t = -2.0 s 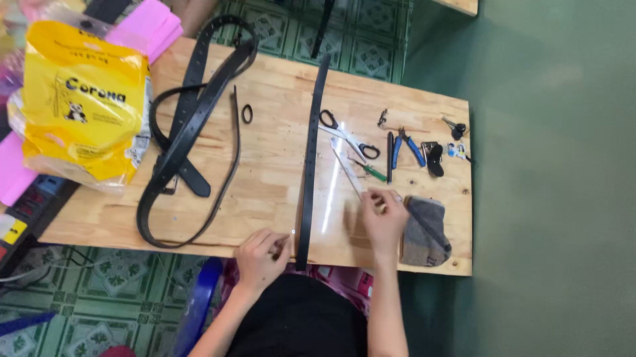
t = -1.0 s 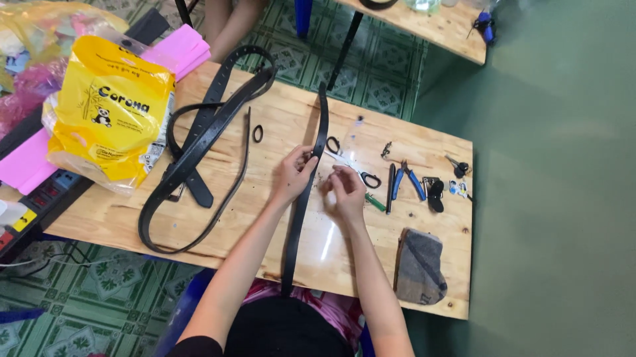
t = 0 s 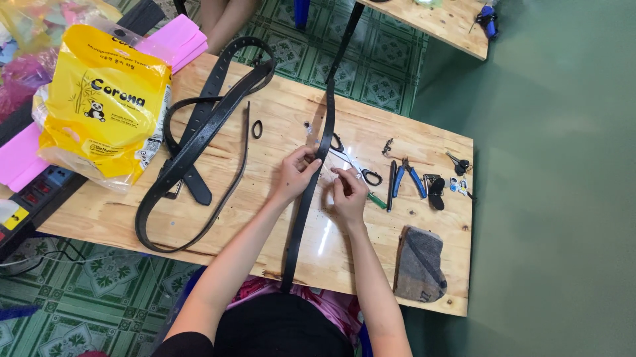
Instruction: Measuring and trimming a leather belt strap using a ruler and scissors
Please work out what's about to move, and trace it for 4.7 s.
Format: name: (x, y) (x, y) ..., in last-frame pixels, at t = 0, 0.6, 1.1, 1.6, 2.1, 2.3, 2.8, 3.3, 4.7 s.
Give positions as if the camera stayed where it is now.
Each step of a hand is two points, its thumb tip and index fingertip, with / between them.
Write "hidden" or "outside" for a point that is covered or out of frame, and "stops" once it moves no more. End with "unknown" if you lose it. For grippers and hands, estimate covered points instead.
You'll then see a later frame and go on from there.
metal ruler: (324, 165) (324, 166) (333, 160) (330, 161) (337, 163) (335, 166) (340, 164) (342, 174) (341, 172)
right hand: (336, 178)/(332, 170) (343, 178)/(337, 171) (347, 176)/(343, 168) (349, 178)/(345, 171) (352, 180)/(347, 176) (352, 182)/(346, 177) (359, 183)/(354, 179) stops

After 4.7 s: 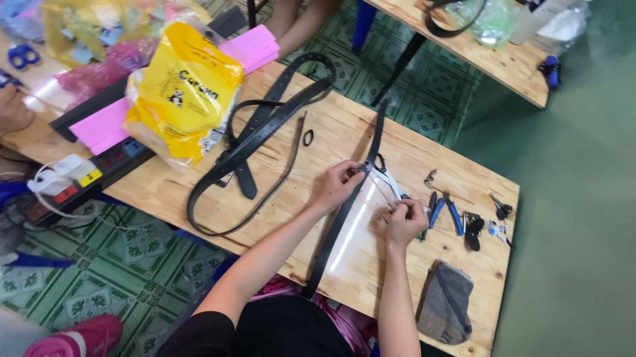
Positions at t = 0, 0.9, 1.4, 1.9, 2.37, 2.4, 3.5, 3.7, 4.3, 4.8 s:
right hand: (403, 206)/(398, 204) (401, 205)/(399, 200) (397, 204)/(396, 200) (387, 200)/(395, 198) stops

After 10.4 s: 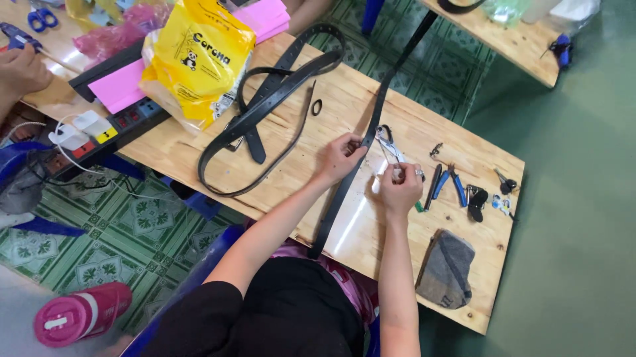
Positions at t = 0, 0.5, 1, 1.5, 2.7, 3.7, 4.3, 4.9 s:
straight black leather strap: (351, 171) (350, 172) (348, 173) (353, 169) (356, 170) (372, 165) (371, 166) (371, 175)
metal ruler: (388, 162) (386, 160) (381, 164) (379, 163) (395, 153) (408, 149) (406, 150) (411, 153)
left hand: (366, 147)/(363, 139) (366, 150)/(361, 139) (364, 149)/(360, 140) (364, 148)/(361, 141) (372, 149)/(372, 141) (374, 167)/(381, 149) (377, 168)/(384, 149) (372, 174)/(378, 155)

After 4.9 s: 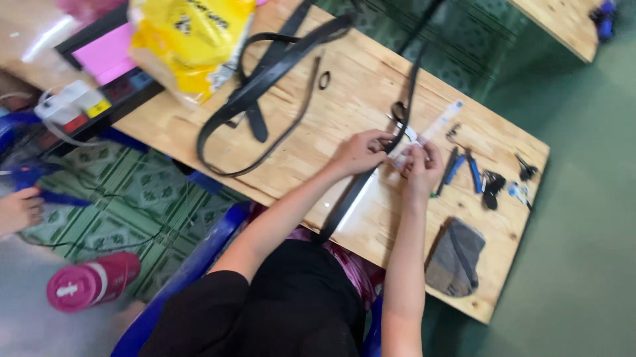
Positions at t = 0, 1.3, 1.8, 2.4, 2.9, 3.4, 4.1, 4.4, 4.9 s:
straight black leather strap: (383, 157) (386, 147) (388, 146) (390, 144) (390, 151) (394, 150) (393, 155) (402, 143) (403, 142)
metal ruler: (427, 134) (431, 131) (430, 131) (429, 131) (442, 128) (441, 125) (436, 120) stops
left hand: (384, 156)/(392, 135) (389, 148)/(392, 137) (390, 147)/(393, 135) (392, 147)/(395, 135) (399, 151)/(398, 140) (401, 142)/(404, 133) (394, 160)/(399, 142) (402, 158)/(409, 134) (401, 157)/(411, 130)
right hand: (415, 146)/(418, 140) (420, 143)/(422, 137) (422, 143)/(422, 138) (422, 142)/(422, 138) (423, 147)/(432, 135) (422, 149)/(431, 136) (414, 145)/(424, 132) (411, 144)/(419, 133) (407, 145)/(418, 132)

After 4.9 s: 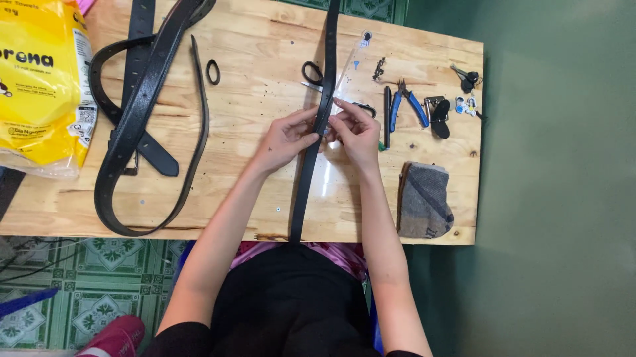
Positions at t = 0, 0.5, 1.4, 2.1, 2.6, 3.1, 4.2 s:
straight black leather strap: (321, 121) (320, 124) (316, 127) (314, 133) (315, 127) (317, 129) (321, 123)
left hand: (325, 139)/(324, 105) (323, 137)/(322, 109) (320, 135)/(319, 107) (321, 137)/(317, 109) (318, 136)/(315, 109) (322, 140)/(318, 112) (326, 138)/(319, 117)

